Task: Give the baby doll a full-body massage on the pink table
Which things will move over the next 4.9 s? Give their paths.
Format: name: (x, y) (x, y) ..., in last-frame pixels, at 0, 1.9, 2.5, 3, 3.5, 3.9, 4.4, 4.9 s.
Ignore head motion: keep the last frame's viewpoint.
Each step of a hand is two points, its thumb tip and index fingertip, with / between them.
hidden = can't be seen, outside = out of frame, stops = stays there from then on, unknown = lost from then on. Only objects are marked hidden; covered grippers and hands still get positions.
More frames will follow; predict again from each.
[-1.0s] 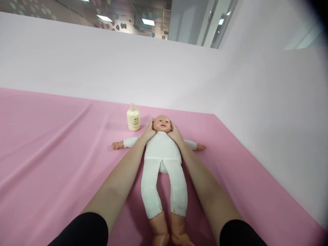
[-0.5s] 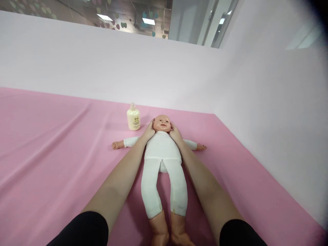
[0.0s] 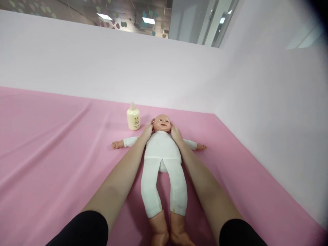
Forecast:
right hand: (167, 124)/(165, 120) (169, 125)/(165, 122) (167, 124)/(168, 117) (159, 122)/(157, 113) unknown

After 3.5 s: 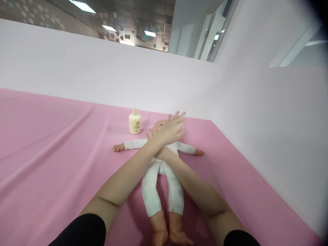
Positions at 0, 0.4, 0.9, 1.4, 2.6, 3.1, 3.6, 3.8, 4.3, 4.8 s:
left hand: (188, 130)/(190, 122) (182, 155)/(183, 152) (172, 149)/(174, 144) (163, 150)/(165, 142) (168, 159)/(170, 162) (161, 148)/(166, 142) (161, 144)/(165, 139) (161, 144)/(165, 139) (162, 148)/(165, 142) (165, 153)/(166, 157)

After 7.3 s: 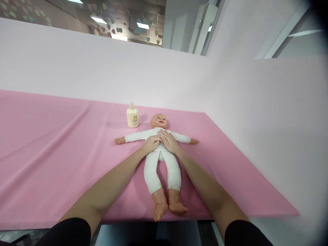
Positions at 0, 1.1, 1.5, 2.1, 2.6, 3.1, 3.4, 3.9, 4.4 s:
left hand: (159, 142)/(165, 144) (160, 142)/(164, 136) (162, 142)/(163, 146) (157, 136)/(160, 131) (155, 134)/(157, 130) (154, 135)/(154, 129) (162, 144)/(165, 142) (163, 141)/(167, 143) (159, 137)/(164, 139)
right hand: (161, 136)/(158, 132) (155, 141)/(156, 130) (160, 135)/(156, 132) (160, 141)/(165, 133) (153, 146)/(155, 136) (159, 142)/(157, 149) (160, 139)/(155, 135) (165, 136)/(164, 130) (161, 140)/(165, 133)

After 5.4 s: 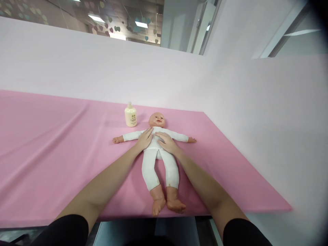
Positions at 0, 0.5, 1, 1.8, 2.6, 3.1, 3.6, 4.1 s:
left hand: (152, 134)/(153, 129) (149, 133)/(149, 130) (140, 133)/(138, 133) (145, 133)/(142, 134) (144, 133)/(141, 134) (165, 143)/(165, 135) (187, 192)/(185, 182) (188, 204)/(190, 198)
right hand: (158, 140)/(154, 135) (164, 135)/(165, 129) (173, 134)/(174, 132) (155, 141)/(154, 135) (149, 147)/(146, 141) (167, 133)/(166, 129) (171, 133)/(169, 130) (151, 148)/(147, 143)

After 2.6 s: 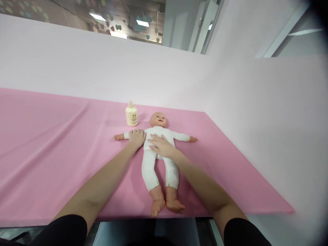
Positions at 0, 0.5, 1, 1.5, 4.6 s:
left hand: (145, 133)/(142, 133) (165, 143)/(166, 135) (187, 193)/(186, 183) (189, 205)/(191, 198) (139, 123)/(136, 117)
right hand: (149, 147)/(147, 141) (168, 133)/(166, 128) (172, 133)/(170, 130) (152, 147)/(147, 143) (184, 127)/(188, 121)

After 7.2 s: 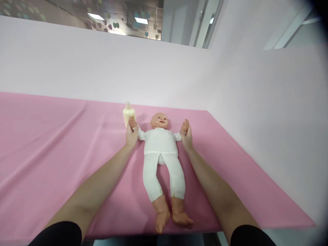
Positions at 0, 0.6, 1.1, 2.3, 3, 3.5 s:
left hand: (138, 126)/(135, 122) (146, 130)/(145, 125) (129, 126)/(128, 125) unknown
right hand: (180, 130)/(186, 121) (176, 132)/(180, 121) (190, 130)/(196, 127) (190, 131)/(197, 126) (173, 136)/(173, 125) (192, 132)/(196, 128)

